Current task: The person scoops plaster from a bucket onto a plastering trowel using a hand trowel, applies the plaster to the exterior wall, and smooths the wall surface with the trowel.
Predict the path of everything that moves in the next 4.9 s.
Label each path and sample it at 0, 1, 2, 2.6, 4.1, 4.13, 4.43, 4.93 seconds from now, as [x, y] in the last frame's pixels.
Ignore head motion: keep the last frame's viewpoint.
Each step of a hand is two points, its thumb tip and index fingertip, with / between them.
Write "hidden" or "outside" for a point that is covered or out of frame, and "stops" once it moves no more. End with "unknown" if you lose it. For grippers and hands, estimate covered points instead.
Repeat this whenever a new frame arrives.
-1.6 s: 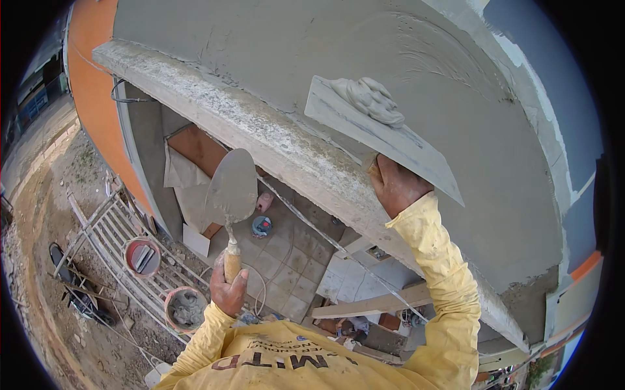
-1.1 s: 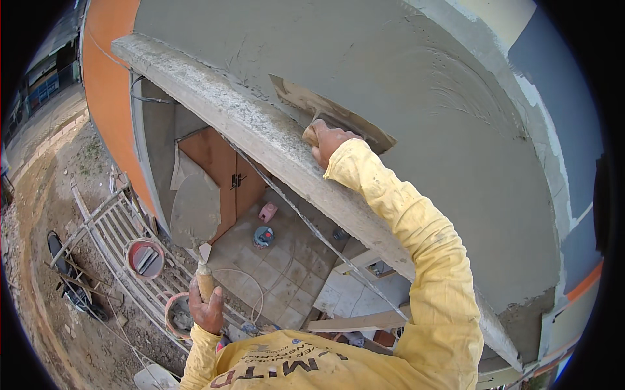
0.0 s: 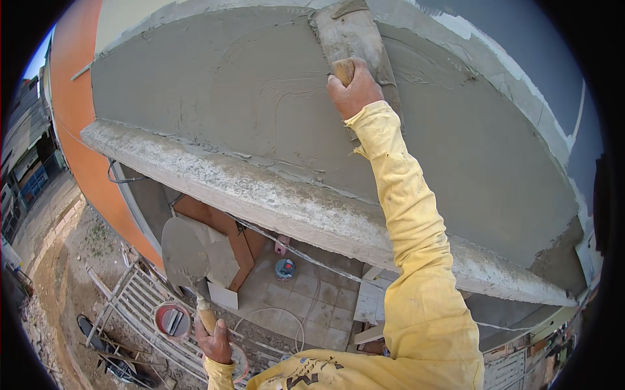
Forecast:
rectangular steel plastering trowel: [355, 57] [449, 171] [236, 335] [221, 327] [234, 335] [234, 334] [250, 345] [204, 301]
oval-bladed hand trowel with wooden handle: [190, 270] [249, 242] [229, 313] [277, 285] [268, 277] [268, 275] [273, 297] [320, 289]
left hand: [220, 322]/[208, 308] [306, 319]/[291, 302] [270, 331]/[269, 325] [243, 338]/[235, 330] [215, 329]/[214, 317] [214, 330]/[213, 319] [230, 349]/[232, 337] [194, 296]/[203, 284]
right hand: [332, 79]/[351, 66] [399, 229]/[416, 207] [270, 320]/[254, 325] [290, 313]/[283, 307] [300, 289]/[296, 273] [302, 291]/[297, 273] [323, 307]/[296, 313] [360, 303]/[338, 307]

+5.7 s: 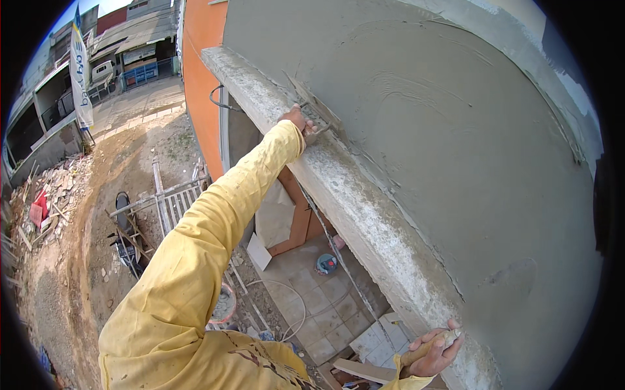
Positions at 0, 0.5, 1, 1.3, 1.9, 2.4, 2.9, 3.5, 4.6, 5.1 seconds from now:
rectangular steel plastering trowel: [314, 109] [325, 112] [339, 58] [389, 43] [451, 143] [323, 107] [320, 74] [448, 68] [366, 140] [451, 48]
oval-bladed hand trowel with wooden handle: [485, 307] [481, 311] [490, 320] [497, 319] [484, 303] [482, 300] [486, 303] [483, 303] [480, 299] [477, 300]
left hand: [296, 104]/[302, 113] [298, 102]/[309, 110] [318, 41]/[322, 52] [377, 22]/[359, 31] [432, 136]/[413, 135] [301, 100]/[307, 107] [300, 64]/[302, 69] [437, 49]/[419, 46] [341, 130]/[344, 136] [411, 13]/[411, 19]
right hand: [444, 338]/[452, 322] [447, 339]/[445, 334] [445, 341]/[449, 336] [447, 343]/[452, 333] [439, 333]/[446, 320] [439, 331]/[448, 319] [445, 332]/[440, 333] [439, 331]/[442, 323] [434, 329]/[439, 320] [429, 330]/[437, 320]

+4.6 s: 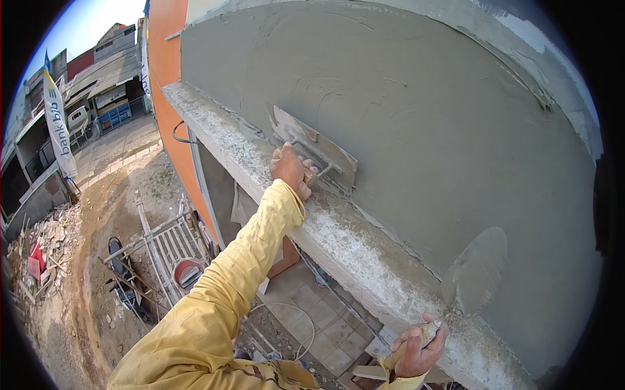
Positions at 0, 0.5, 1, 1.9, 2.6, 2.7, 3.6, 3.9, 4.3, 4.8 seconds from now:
rectangular steel plastering trowel: [314, 149] [378, 33] [328, 146] [344, 177] [465, 44] [416, 32] [306, 89] [240, 68] [267, 62] [397, 101]
oval-bladed hand trowel with wooden handle: [466, 288] [463, 289] [459, 281] [456, 279] [454, 277] [452, 277] [457, 282] [465, 285] [470, 288] [463, 285]
left hand: [288, 144]/[292, 150] [326, 10]/[330, 16] [293, 129]/[302, 145] [318, 170]/[322, 176] outside outside [289, 91]/[279, 102] [229, 56]/[229, 69] [259, 52]/[254, 66] [388, 86]/[365, 100]
right hand: [418, 329]/[425, 318] [413, 330]/[422, 318] [413, 324]/[420, 312] [409, 328]/[418, 317] [406, 324]/[415, 312] [405, 324]/[414, 312] [415, 324]/[422, 313] [423, 322]/[429, 312] [427, 325]/[433, 318] [415, 321]/[422, 313]

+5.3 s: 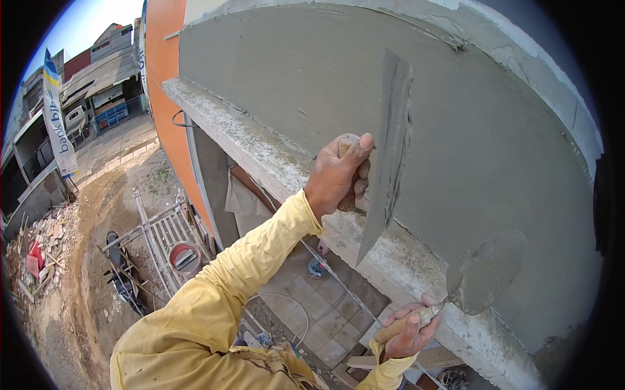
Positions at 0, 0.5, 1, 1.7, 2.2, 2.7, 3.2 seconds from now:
rectangular steel plastering trowel: [387, 156] [285, 179] [287, 246] [204, 127] [230, 65] [227, 57] [269, 48]
oval-bladed hand trowel with wooden handle: [471, 283] [351, 284] [390, 188] [443, 254] [476, 266] [485, 264] [480, 268]
left hand: [367, 145]/[370, 157] [289, 166]/[312, 167] [259, 214]/[281, 211] [192, 116]/[208, 113] [219, 54]/[217, 67] [227, 46]/[222, 56] [263, 41]/[253, 52]
right hand: [420, 312]/[426, 295] [388, 301]/[394, 280] [371, 262]/[374, 243] [413, 300]/[414, 288] [435, 290]/[436, 291] [448, 300]/[450, 300] [431, 288]/[432, 292]

